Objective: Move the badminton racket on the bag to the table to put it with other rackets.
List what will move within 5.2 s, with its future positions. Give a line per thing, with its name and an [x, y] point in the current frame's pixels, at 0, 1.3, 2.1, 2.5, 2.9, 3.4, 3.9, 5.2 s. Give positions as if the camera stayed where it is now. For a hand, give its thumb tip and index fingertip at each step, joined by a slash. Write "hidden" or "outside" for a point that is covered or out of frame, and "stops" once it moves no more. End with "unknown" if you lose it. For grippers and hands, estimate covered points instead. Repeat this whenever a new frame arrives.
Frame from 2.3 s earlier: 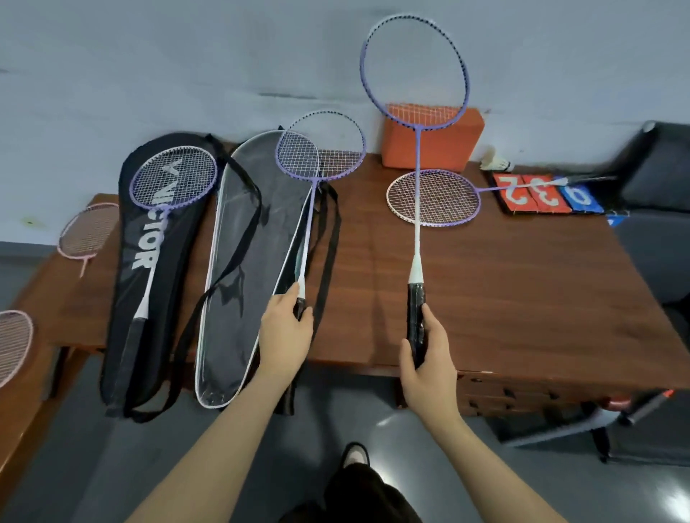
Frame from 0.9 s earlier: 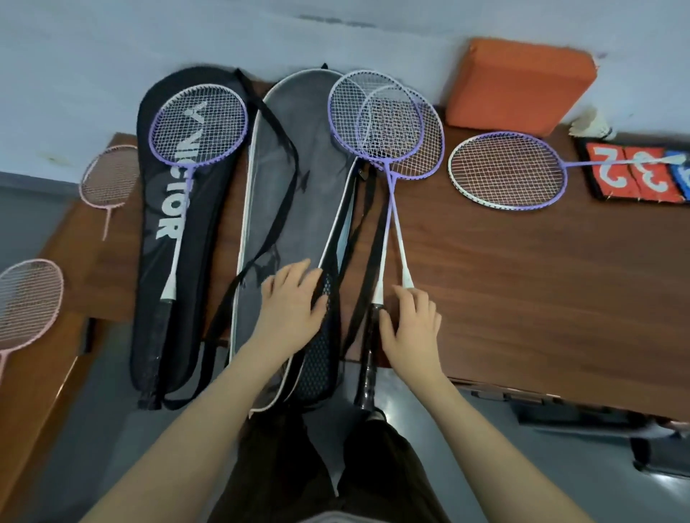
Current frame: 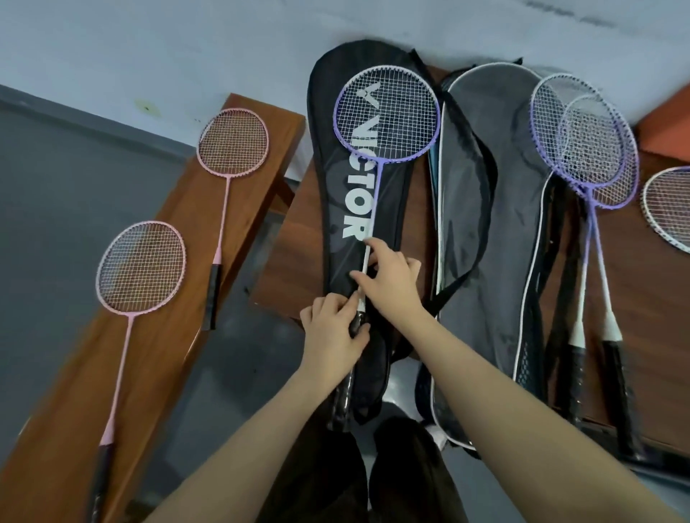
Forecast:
purple and white badminton racket: [374, 210] outside [666, 222] [622, 235] [629, 235] [639, 243] stops
purple and white badminton racket: [681, 208] [681, 208] [681, 208] outside outside outside outside [586, 242]
left hand: [364, 329]/[356, 295] outside [682, 284]/[679, 254] [643, 289]/[636, 261] [670, 283]/[649, 256] outside outside [615, 189]/[600, 163]
right hand: [353, 268]/[364, 239] outside outside outside [687, 279]/[687, 272] outside outside [639, 201]/[638, 194]

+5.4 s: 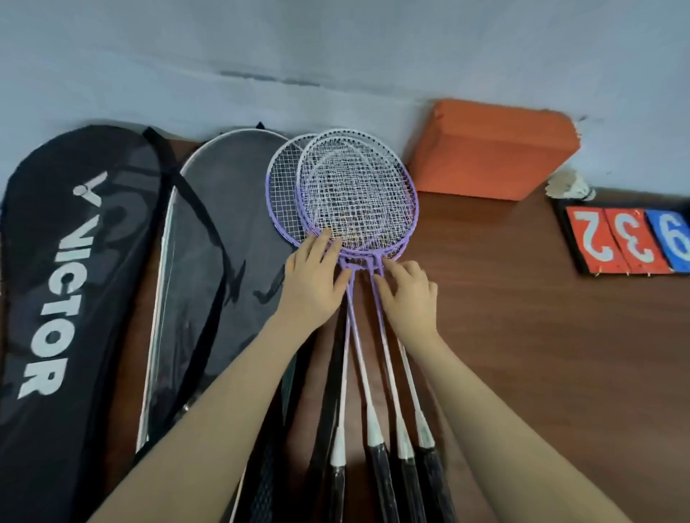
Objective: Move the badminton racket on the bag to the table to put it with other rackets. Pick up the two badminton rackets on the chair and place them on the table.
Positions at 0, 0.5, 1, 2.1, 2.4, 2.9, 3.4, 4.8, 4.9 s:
purple and white badminton racket: [379, 307] [397, 326] stops
left hand: [351, 267]/[337, 246] [413, 377]/[406, 348] outside outside outside outside outside outside outside
right hand: [378, 276]/[384, 261] [496, 390]/[485, 376] outside outside outside outside outside outside outside

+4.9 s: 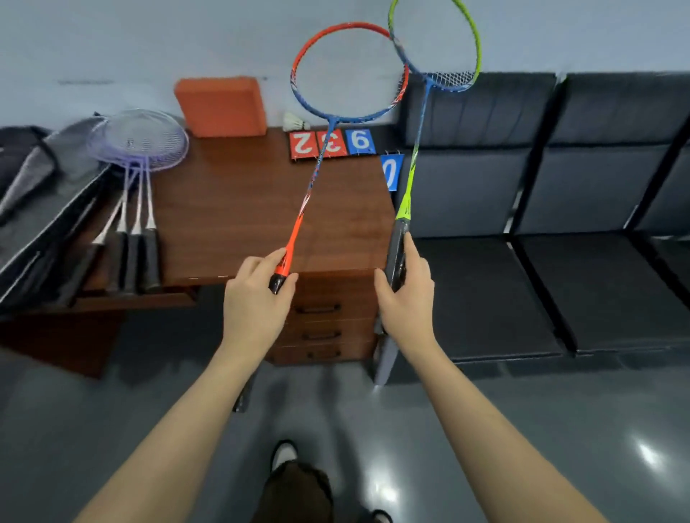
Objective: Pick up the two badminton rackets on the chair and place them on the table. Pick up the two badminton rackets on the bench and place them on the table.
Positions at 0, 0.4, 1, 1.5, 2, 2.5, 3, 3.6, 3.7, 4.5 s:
orange and blue badminton racket: [319, 162] [99, 125] [73, 136] [129, 170] [134, 184] stops
green and blue badminton racket: [420, 127] [203, 85] [130, 91] [145, 113] [138, 147] [136, 173] [138, 177] [130, 178] stops
left hand: [295, 276]/[287, 246] [68, 240]/[55, 214] [54, 199]/[46, 182] [129, 217]/[119, 202] [118, 225]/[123, 209] [115, 225]/[124, 215] [98, 232]/[102, 220] outside outside outside
right hand: [378, 269]/[408, 230] [177, 231]/[196, 193] [131, 205]/[131, 165] [147, 207]/[152, 175] [118, 233]/[128, 203] [131, 247]/[138, 220] [120, 235]/[140, 219] outside outside outside

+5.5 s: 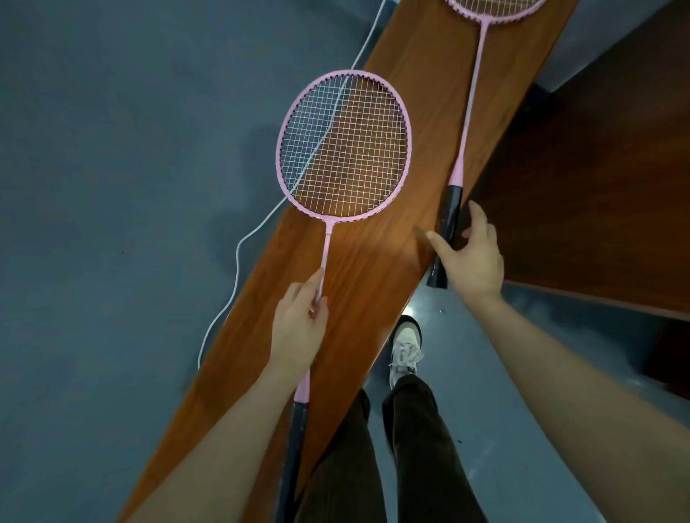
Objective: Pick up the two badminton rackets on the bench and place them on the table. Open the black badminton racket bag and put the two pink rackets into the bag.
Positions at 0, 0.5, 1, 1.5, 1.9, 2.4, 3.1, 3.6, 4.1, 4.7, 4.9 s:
pink badminton racket: [323, 270] [325, 240] [650, 400] hidden hidden hidden outside stops
pink badminton racket: [474, 81] [507, 37] hidden hidden hidden hidden hidden outside outside stops
left hand: [324, 295]/[318, 266] [330, 272]/[323, 239] outside/[680, 414] unknown
right hand: [428, 230]/[473, 200] [462, 241]/[503, 198] outside unknown

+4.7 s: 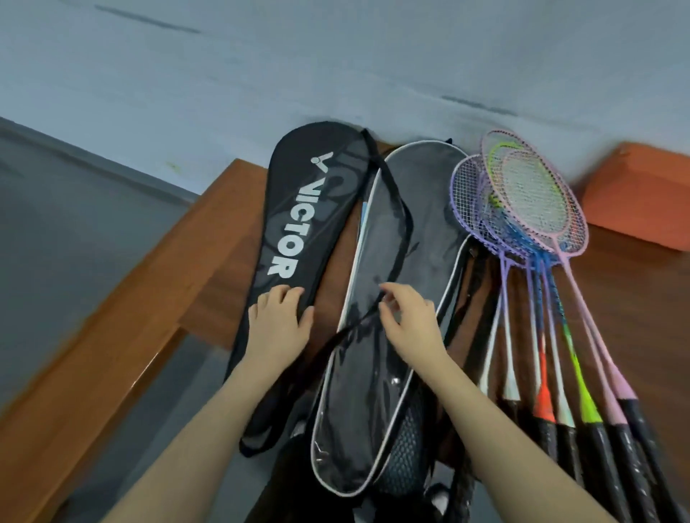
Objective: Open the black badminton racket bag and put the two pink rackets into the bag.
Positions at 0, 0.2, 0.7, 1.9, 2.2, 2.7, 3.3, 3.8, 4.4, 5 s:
pink badminton racket: [577, 289] [577, 289] [577, 289] [577, 289] [577, 289] [577, 289] [570, 291] [590, 301] [580, 303] [581, 295]
black Victor racket bag: [286, 266] [286, 266] [289, 267] [294, 239] [328, 224] [412, 255] [425, 283] [429, 281] [428, 281] [423, 270]
left hand: [309, 306]/[298, 288] [288, 306]/[271, 281] [261, 285]/[260, 270] [239, 211]/[247, 186] [277, 212]/[275, 169] [407, 222]/[411, 195] [453, 262]/[458, 243] [468, 268]/[468, 250] [470, 269]/[469, 252] [443, 238]/[442, 222]
right hand: [382, 303]/[379, 285] [318, 284]/[320, 268] [294, 279]/[302, 253] [304, 232]/[309, 205] [340, 219]/[346, 189] [460, 246]/[467, 225] [573, 301]/[577, 293] [597, 322]/[595, 300] [566, 304]/[577, 284] [575, 300]/[577, 273]

